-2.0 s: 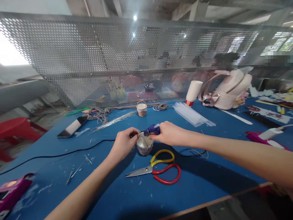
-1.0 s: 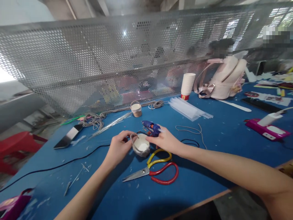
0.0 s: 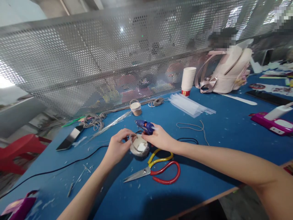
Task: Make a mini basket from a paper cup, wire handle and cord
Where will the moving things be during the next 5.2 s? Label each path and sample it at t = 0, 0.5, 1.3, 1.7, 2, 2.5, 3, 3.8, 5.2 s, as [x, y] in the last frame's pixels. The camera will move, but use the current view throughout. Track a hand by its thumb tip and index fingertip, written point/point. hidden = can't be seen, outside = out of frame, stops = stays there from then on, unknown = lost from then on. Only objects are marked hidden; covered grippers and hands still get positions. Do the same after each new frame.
blue hot glue gun: [146, 127] [146, 128] [151, 123] [159, 122] [156, 125] [152, 124] [150, 127] stops
left hand: [135, 137]/[137, 139] [135, 137]/[135, 139] [133, 155]/[135, 131] [144, 150]/[137, 139] [145, 150]/[134, 138] [144, 159]/[138, 146] [147, 158]/[135, 149] [138, 136]/[140, 138] [137, 139]/[138, 139]
right hand: [143, 136]/[144, 135] [142, 136]/[143, 135] [145, 130]/[146, 131] [152, 129]/[152, 131] [149, 133]/[150, 134] [146, 133]/[146, 132] [144, 138]/[145, 134] [145, 137]/[144, 134] [148, 138]/[157, 143]

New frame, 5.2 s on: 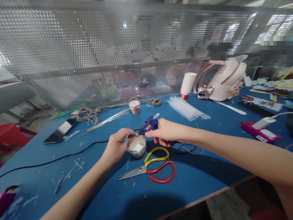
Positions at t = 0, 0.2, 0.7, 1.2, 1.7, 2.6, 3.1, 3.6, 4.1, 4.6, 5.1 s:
blue hot glue gun: [150, 125] [148, 124] [147, 124] [146, 124] [145, 125] [146, 124] [156, 120] [162, 123] stops
right hand: [147, 136]/[156, 142] [146, 135]/[155, 140] [144, 135]/[155, 137] [144, 135]/[154, 138] [143, 136]/[153, 138] [143, 136]/[154, 139] [150, 128]/[161, 135] [155, 130]/[164, 136] [156, 131]/[164, 139] stops

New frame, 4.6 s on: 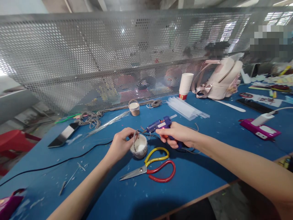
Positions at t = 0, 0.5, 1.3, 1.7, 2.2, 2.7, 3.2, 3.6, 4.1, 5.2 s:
cord-wrapped paper cup basket with handle: [139, 147] [138, 147] [139, 148] [138, 147] [138, 147] [138, 147] [138, 147] [137, 148] [138, 147] [129, 142]
blue hot glue gun: [162, 125] [162, 124] [149, 128] [150, 128] [164, 131] [149, 134] [146, 132] [146, 130] [162, 121] [147, 121]
left hand: [138, 136]/[139, 137] [134, 136]/[137, 135] [137, 136]/[137, 138] [132, 137]/[134, 134] [133, 140]/[136, 137] [138, 137]/[138, 138] [135, 139]/[138, 139] [133, 139]/[137, 138] [135, 158]/[139, 140] [135, 148]/[124, 137]
right hand: [155, 132]/[164, 139] [156, 131]/[165, 138] [141, 138]/[145, 137] [142, 137]/[146, 137] [161, 142]/[166, 145] [155, 141]/[157, 143] [151, 142]/[156, 142] [151, 141]/[155, 142] [159, 131]/[161, 136] [138, 130]/[138, 128]

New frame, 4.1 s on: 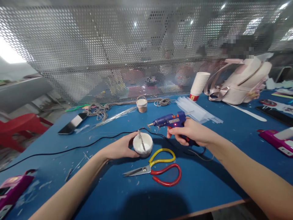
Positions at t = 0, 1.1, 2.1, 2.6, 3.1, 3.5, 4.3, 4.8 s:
cord-wrapped paper cup basket with handle: [143, 145] [135, 138] [138, 142] [137, 141] [137, 141] [138, 140] [137, 143] [135, 143]
blue hot glue gun: [173, 122] [156, 119] [152, 127] [153, 125] [147, 124] [148, 124] [147, 127] [140, 132]
left hand: [140, 156]/[145, 137] [140, 146]/[130, 133] [134, 153]/[136, 134] [129, 148]/[133, 131] [131, 139]/[133, 133] [131, 136]/[132, 135] [129, 136]/[130, 135] [126, 135]/[130, 135]
right hand: [169, 132]/[170, 137] [146, 128]/[145, 126] [143, 137]/[145, 135] [144, 136]/[144, 130] [142, 134]/[139, 128] [141, 133]/[140, 128] [152, 133]/[155, 133] [145, 134]/[147, 133]

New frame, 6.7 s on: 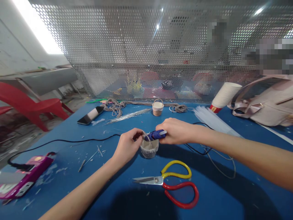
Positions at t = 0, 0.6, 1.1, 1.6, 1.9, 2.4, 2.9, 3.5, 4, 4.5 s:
blue hot glue gun: [156, 135] [156, 137] [175, 124] [181, 128] [184, 127] [176, 121] [179, 123] [182, 126] stops
right hand: [161, 139]/[163, 139] [161, 141]/[163, 140] [171, 133]/[177, 136] [173, 134]/[176, 141] [183, 135]/[180, 133] [179, 128]/[178, 124] [179, 126]/[182, 123] [157, 150]/[152, 138] [157, 148]/[153, 143] [160, 142]/[157, 136]

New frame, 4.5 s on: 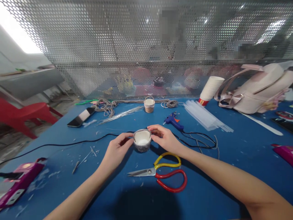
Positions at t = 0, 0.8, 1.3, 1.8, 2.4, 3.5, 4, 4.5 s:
left hand: [134, 139]/[135, 138] [134, 140]/[136, 140] [137, 146]/[139, 146] [132, 142]/[134, 143] [144, 151]/[138, 133] [140, 152]/[139, 134] [145, 151]/[139, 136] [143, 147]/[137, 132]
right hand: [151, 137]/[148, 132] [151, 135]/[148, 136] [153, 136]/[149, 137] [149, 153]/[146, 135] [139, 151]/[149, 126] [146, 149]/[148, 136] [151, 135]/[149, 133] [148, 134]/[145, 134]

